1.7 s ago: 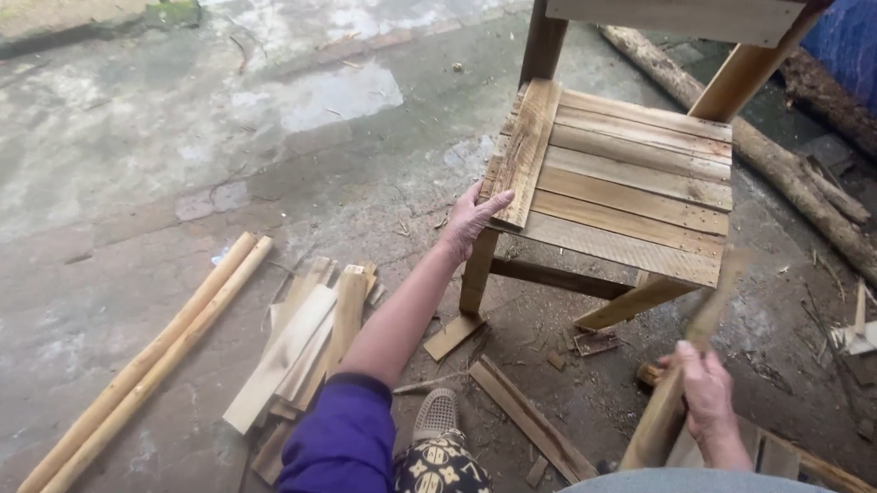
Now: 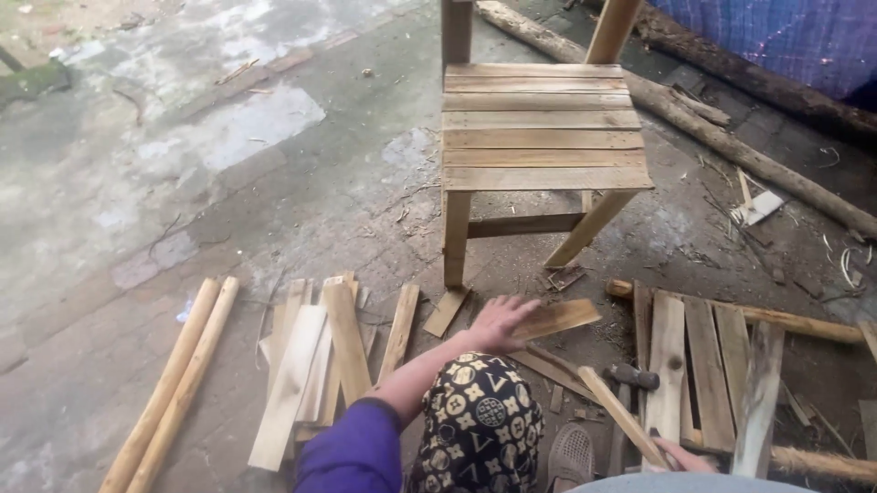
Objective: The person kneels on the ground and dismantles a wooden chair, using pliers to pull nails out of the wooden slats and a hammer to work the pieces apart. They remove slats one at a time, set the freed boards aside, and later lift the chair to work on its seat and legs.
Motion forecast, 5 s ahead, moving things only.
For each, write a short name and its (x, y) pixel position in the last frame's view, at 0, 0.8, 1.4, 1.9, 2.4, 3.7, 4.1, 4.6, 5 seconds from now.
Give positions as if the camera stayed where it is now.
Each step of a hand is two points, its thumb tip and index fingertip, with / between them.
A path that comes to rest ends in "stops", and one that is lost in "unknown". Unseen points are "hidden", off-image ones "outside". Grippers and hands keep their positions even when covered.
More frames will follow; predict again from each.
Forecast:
short orange-brown wooden board: (545, 322) (525, 318) stops
long wooden slat with nails: (628, 422) (569, 405) (554, 396) stops
hammer with wooden handle: (628, 390) (628, 390) (628, 390) (630, 343) (634, 280) (589, 151) (688, 147) (669, 149) (685, 144)
left hand: (530, 344)/(537, 301) (486, 183)/(495, 155) (476, 179)/(476, 129) (466, 139)/(463, 147) (444, 135)/(457, 147) (454, 134)/(455, 138) (462, 139)/(455, 134) stops
right hand: (640, 471)/(645, 436) (579, 451)/(589, 434) (611, 434)/(624, 430) unknown

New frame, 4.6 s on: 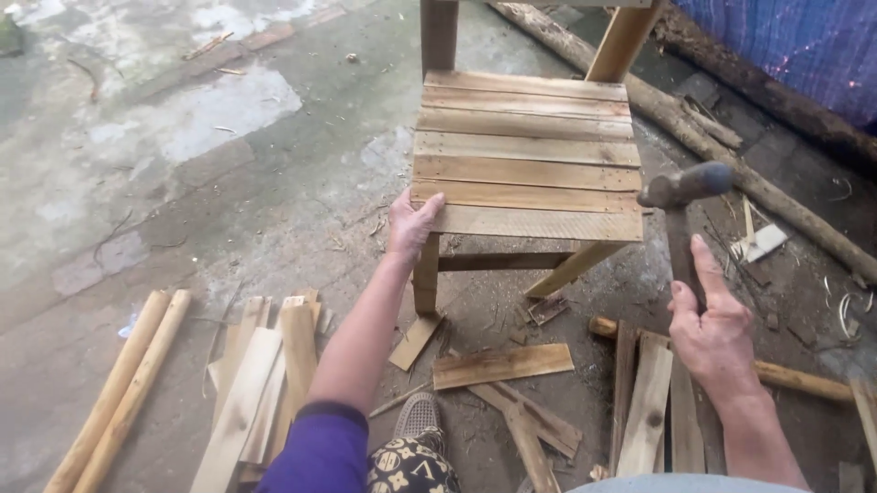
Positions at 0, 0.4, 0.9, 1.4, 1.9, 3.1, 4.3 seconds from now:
hammer with wooden handle: (680, 226) (698, 223) (678, 239) (672, 245) (666, 252) (661, 228) (656, 402)
left hand: (441, 196)/(435, 184) (439, 194)/(432, 182) (605, 273)/(566, 274) (618, 226)/(584, 254) (624, 224)/(589, 249) (627, 227)/(597, 255) (590, 244)/(568, 266)
right hand: (679, 287)/(698, 231) (694, 283)/(718, 225) (692, 286)/(702, 242) (684, 295)/(692, 253) (685, 298)/(692, 254) (684, 266)/(698, 222) (663, 460)/(680, 455)

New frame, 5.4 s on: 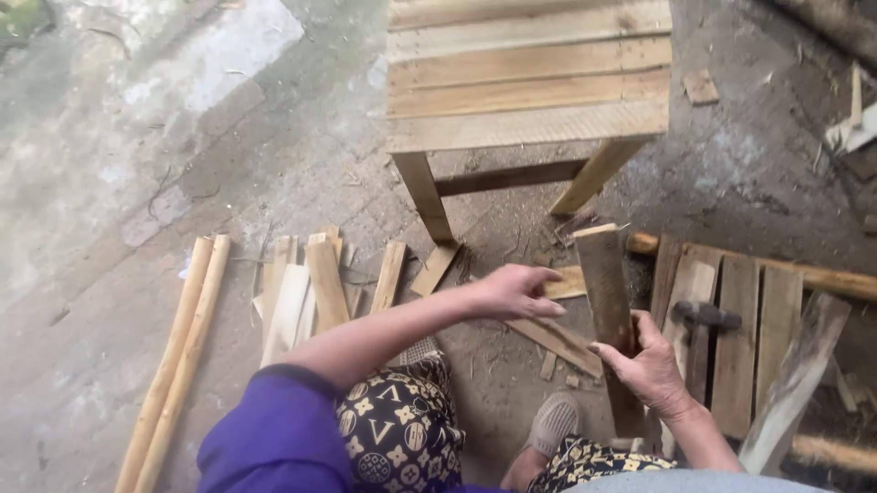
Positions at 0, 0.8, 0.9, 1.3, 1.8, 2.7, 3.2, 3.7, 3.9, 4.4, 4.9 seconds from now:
long wooden slat with nails: (611, 329) (462, 193) (450, 186) (420, 160) (434, 157) (519, 275) (521, 297) (524, 314) (541, 334) (578, 313) (585, 323)
hammer with wooden handle: (702, 340) (702, 340) (702, 340) (702, 340) (702, 340) (702, 340) (724, 345) (755, 352) (732, 366) (680, 371) (647, 343)
left hand: (562, 314)/(560, 281) (422, 133)/(436, 148) (405, 124)/(432, 137) (408, 144)/(418, 131) (425, 169)/(428, 131) (461, 238)/(459, 247) (450, 268)/(464, 269) (460, 306)/(465, 297) (493, 349)/(494, 350) (529, 370)/(514, 350) (525, 340)/(543, 317)
right hand: (597, 352)/(615, 319) (473, 237)/(474, 200) (462, 224)/(460, 191) (433, 220)/(435, 185) (449, 200)/(437, 189) (626, 388)/(644, 370) (691, 404)/(711, 408) (707, 423)/(731, 418) (660, 423)/(666, 422) (630, 434)/(636, 424) (616, 398)/(619, 391)

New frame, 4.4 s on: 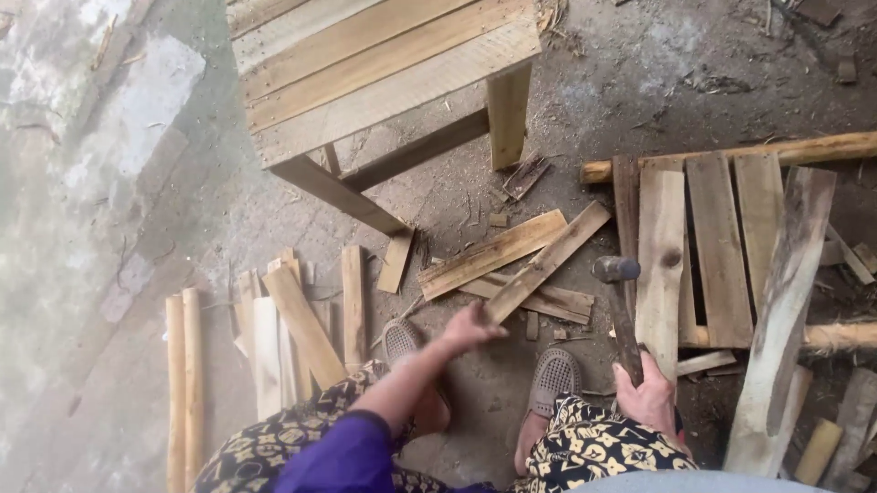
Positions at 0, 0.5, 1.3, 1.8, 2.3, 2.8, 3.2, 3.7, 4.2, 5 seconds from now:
long wooden slat with nails: (545, 263) (554, 270) (555, 265) (551, 266) (551, 264) (535, 257) (416, 321) (328, 272) (194, 150) (225, 85)
hammer with wooden handle: (619, 304) (584, 285) (583, 273) (586, 285) (579, 280) (659, 265) (655, 301) hidden hidden hidden
left hand: (505, 335)/(489, 318) (496, 306)/(510, 277) (498, 313)/(500, 278) (496, 309)/(498, 278) (495, 312)/(498, 279) (488, 306)/(483, 277) (383, 341)/(379, 334) (300, 280)/(316, 229) (235, 229)/(201, 128) (275, 161)/(259, 125)
right hand: (620, 372)/(626, 358) (598, 339)/(600, 330) (591, 329)/(607, 304) (592, 338)/(605, 312) (588, 331)/(599, 306) (661, 315)/(667, 311) (615, 299)/(628, 267) (336, 285)/(320, 261) (207, 191)/(180, 133) (265, 160)/(249, 120)

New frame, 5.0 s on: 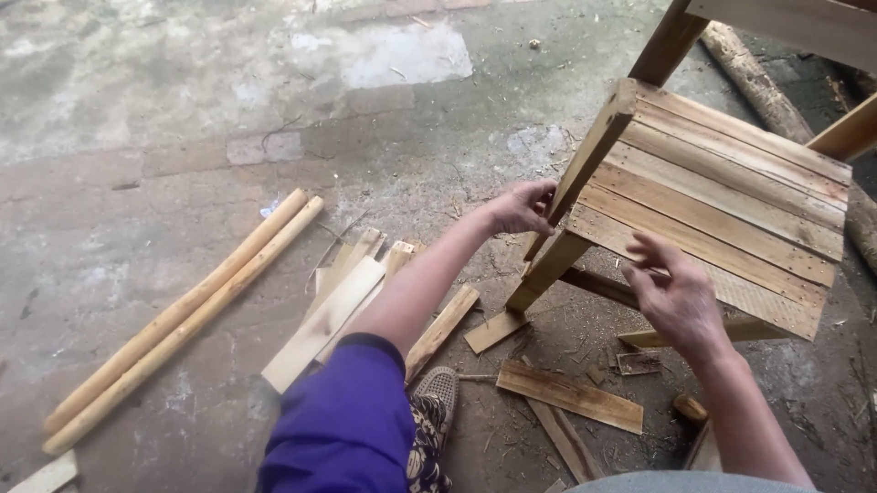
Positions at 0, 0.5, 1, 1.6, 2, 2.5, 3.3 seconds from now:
long wooden slat with nails: (581, 167) (584, 174) (578, 169) (558, 166) (627, 362) (575, 410) (594, 410)
left hand: (550, 235)/(567, 205) (553, 232)/(567, 214) (554, 227)/(570, 204) (547, 222)/(543, 196) (642, 431)/(658, 389) (590, 422)/(580, 417) (532, 407)/(542, 383)
right hand: (628, 274)/(634, 236) (655, 370)/(654, 342) (641, 382)/(638, 357) (683, 429)/(683, 406) outside outside outside

